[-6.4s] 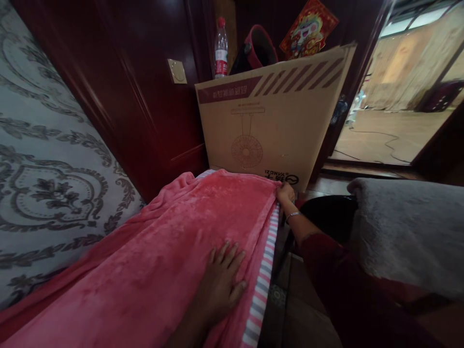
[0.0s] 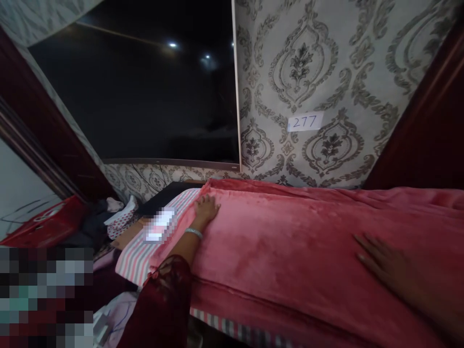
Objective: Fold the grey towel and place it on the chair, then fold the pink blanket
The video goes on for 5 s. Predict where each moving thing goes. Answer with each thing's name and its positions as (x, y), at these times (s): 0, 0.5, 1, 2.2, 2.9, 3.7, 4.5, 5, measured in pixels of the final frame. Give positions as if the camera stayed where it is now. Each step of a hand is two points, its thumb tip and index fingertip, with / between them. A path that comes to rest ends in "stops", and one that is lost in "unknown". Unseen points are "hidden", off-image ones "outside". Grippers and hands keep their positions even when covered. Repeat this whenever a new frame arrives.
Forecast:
pink fleece blanket: (326, 251) (319, 254) (319, 257) (305, 250) (320, 241) (334, 234) (334, 243) (325, 251)
left hand: (219, 205)/(214, 198) (218, 193)/(213, 189) (257, 191)/(253, 183) (281, 198)/(277, 189) (351, 219)/(344, 205) (341, 223)/(339, 208) (344, 223)/(340, 208) (352, 223)/(345, 207)

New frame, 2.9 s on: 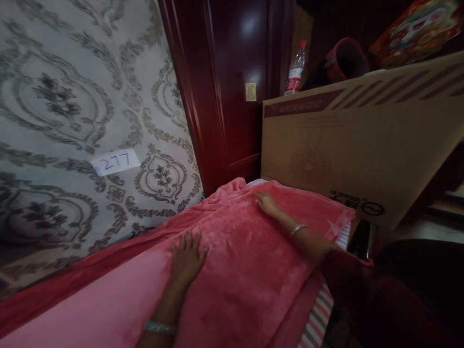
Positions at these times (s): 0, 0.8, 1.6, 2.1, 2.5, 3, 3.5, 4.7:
pink fleece blanket: (192, 295) (201, 271) (205, 281) (199, 302) (198, 312) (189, 327) (178, 332) outside
left hand: (204, 247)/(198, 233) (202, 253)/(199, 237) (204, 252)/(198, 237) (207, 249)/(200, 235) (209, 248)/(200, 235) (162, 289)/(154, 272) (160, 292)/(152, 274) outside

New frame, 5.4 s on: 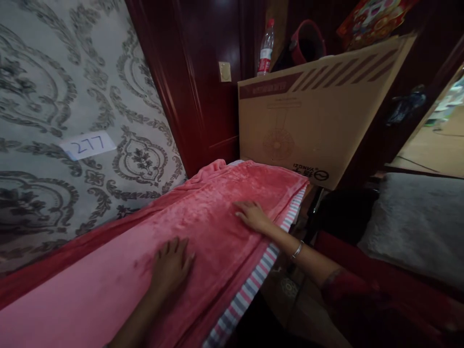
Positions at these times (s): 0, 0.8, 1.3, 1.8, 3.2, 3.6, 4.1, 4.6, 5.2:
pink fleece blanket: (170, 266) (180, 241) (179, 241) (179, 243) (187, 237) (192, 230) (190, 234) (188, 229) (189, 230)
left hand: (188, 253)/(186, 239) (221, 225)/(221, 212) (219, 228)/(222, 213) (220, 234)/(223, 217) (215, 206)/(208, 196) (242, 181)/(236, 173) (193, 211)/(187, 202) (232, 194)/(226, 184) (234, 200)/(229, 189)
right hand: (235, 213)/(233, 203) (265, 188)/(270, 182) (254, 176)/(256, 172) (235, 175)/(236, 169) (239, 166)/(238, 164) (237, 167)/(238, 166) (238, 168)/(238, 166) (238, 167)/(238, 166) (244, 166)/(245, 165)

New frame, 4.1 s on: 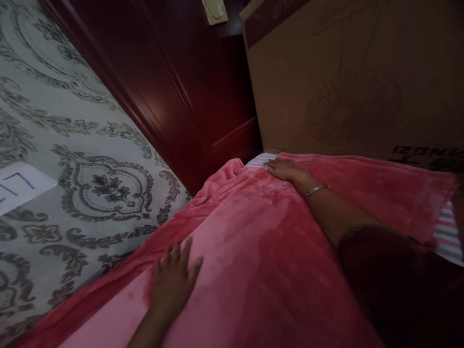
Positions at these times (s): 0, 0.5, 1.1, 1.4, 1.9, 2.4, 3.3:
pink fleece blanket: (196, 309) (191, 301) (197, 291) (194, 294) (184, 286) (198, 277) outside
left hand: (197, 260)/(190, 240) (260, 229)/(247, 205) (267, 238)/(253, 213) (267, 238)/(253, 213) (228, 212)/(237, 207) (250, 226)/(243, 209) outside
right hand: (263, 168)/(263, 164) (263, 167)/(262, 165) (273, 164)/(273, 160) (275, 163)/(273, 164) outside/(235, 300) (316, 192)/(316, 176) (297, 216)/(292, 198)

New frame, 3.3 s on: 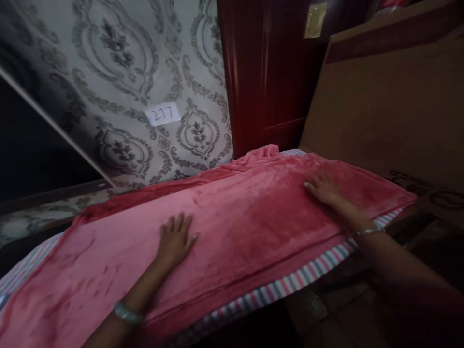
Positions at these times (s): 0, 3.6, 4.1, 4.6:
pink fleece blanket: (210, 232) (198, 239) (208, 237) (195, 258)
left hand: (196, 234)/(194, 217) outside outside outside

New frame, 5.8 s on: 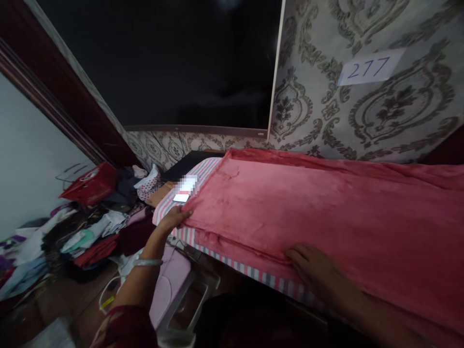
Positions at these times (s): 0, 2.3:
pink fleece blanket: (355, 227) (454, 250)
left hand: (197, 212)/(191, 213) (366, 212)/(367, 208)
right hand: (301, 263)/(284, 257) (388, 211)/(359, 210)

